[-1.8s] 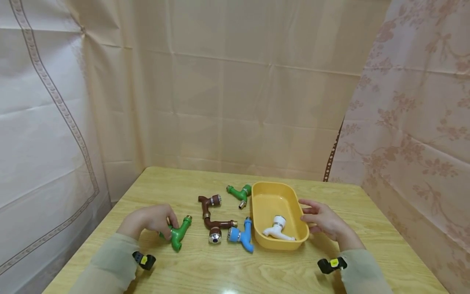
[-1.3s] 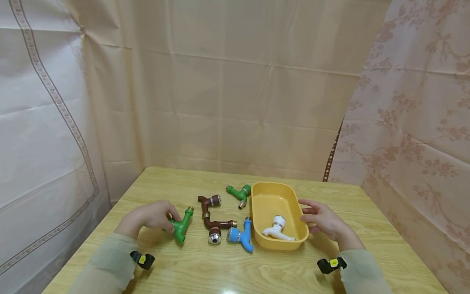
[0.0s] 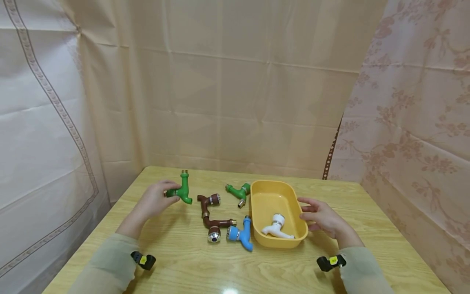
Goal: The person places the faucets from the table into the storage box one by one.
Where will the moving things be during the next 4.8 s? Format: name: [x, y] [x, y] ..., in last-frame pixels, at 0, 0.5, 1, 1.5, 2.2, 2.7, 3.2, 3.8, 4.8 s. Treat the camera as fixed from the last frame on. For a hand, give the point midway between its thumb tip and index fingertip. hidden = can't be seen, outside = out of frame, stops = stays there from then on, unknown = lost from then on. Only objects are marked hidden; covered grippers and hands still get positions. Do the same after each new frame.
green faucet: [183, 191] [187, 186] [198, 188] [212, 189] [229, 187] [243, 187] [254, 189] [267, 192] [280, 202]
left hand: [181, 192] [185, 187] [197, 189] [211, 190] [227, 187] [241, 186] [253, 189] [265, 192] [278, 202]

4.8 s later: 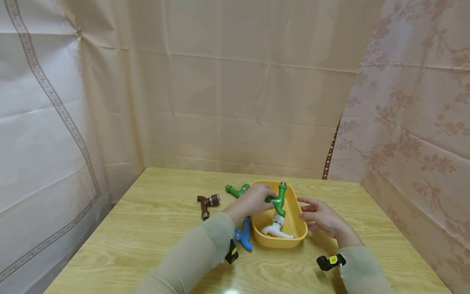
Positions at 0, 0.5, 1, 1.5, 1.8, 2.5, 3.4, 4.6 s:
green faucet: [279, 202] [283, 207] [288, 212] [290, 221] stops
left hand: [277, 202] [281, 208] [286, 212] [290, 210] [290, 208] [286, 202] [279, 191] [248, 182]

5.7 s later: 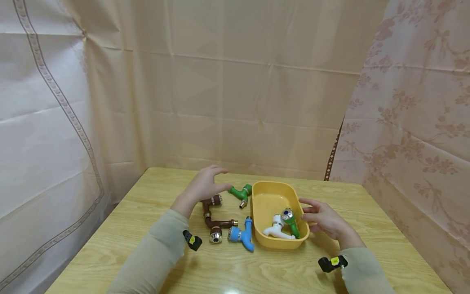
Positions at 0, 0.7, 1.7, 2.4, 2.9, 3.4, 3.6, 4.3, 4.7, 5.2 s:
brown faucet: [209, 203] [209, 203] [209, 203] [210, 202] [210, 202] [210, 202] [210, 202] [210, 199] [210, 195] [213, 191]

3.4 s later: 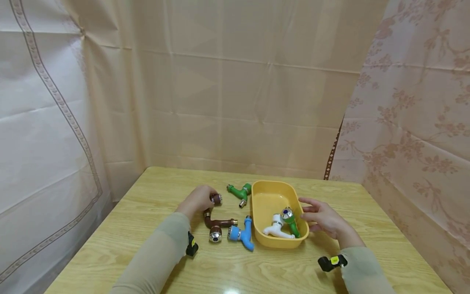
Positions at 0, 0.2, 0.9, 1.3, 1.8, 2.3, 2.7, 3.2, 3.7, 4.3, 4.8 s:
brown faucet: [210, 202] [210, 202] [210, 199] [210, 195] [213, 191] [216, 186] [217, 183] [218, 181] [223, 182] [231, 183] [240, 185]
left hand: [216, 201] [216, 201] [216, 199] [218, 195] [219, 188] [224, 183] [226, 179] [228, 178] [232, 178] [240, 180] [248, 181]

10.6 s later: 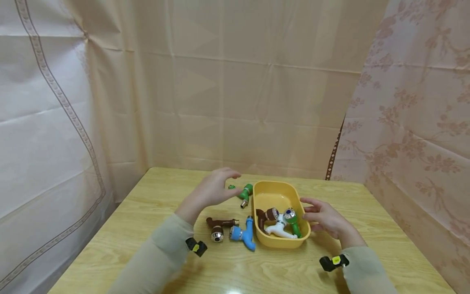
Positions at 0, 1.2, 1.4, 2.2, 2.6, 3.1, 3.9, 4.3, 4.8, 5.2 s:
brown faucet: [219, 225] [219, 225] [219, 225] [219, 225] [219, 225] [219, 224] [219, 224] [220, 222] [219, 222] [218, 214]

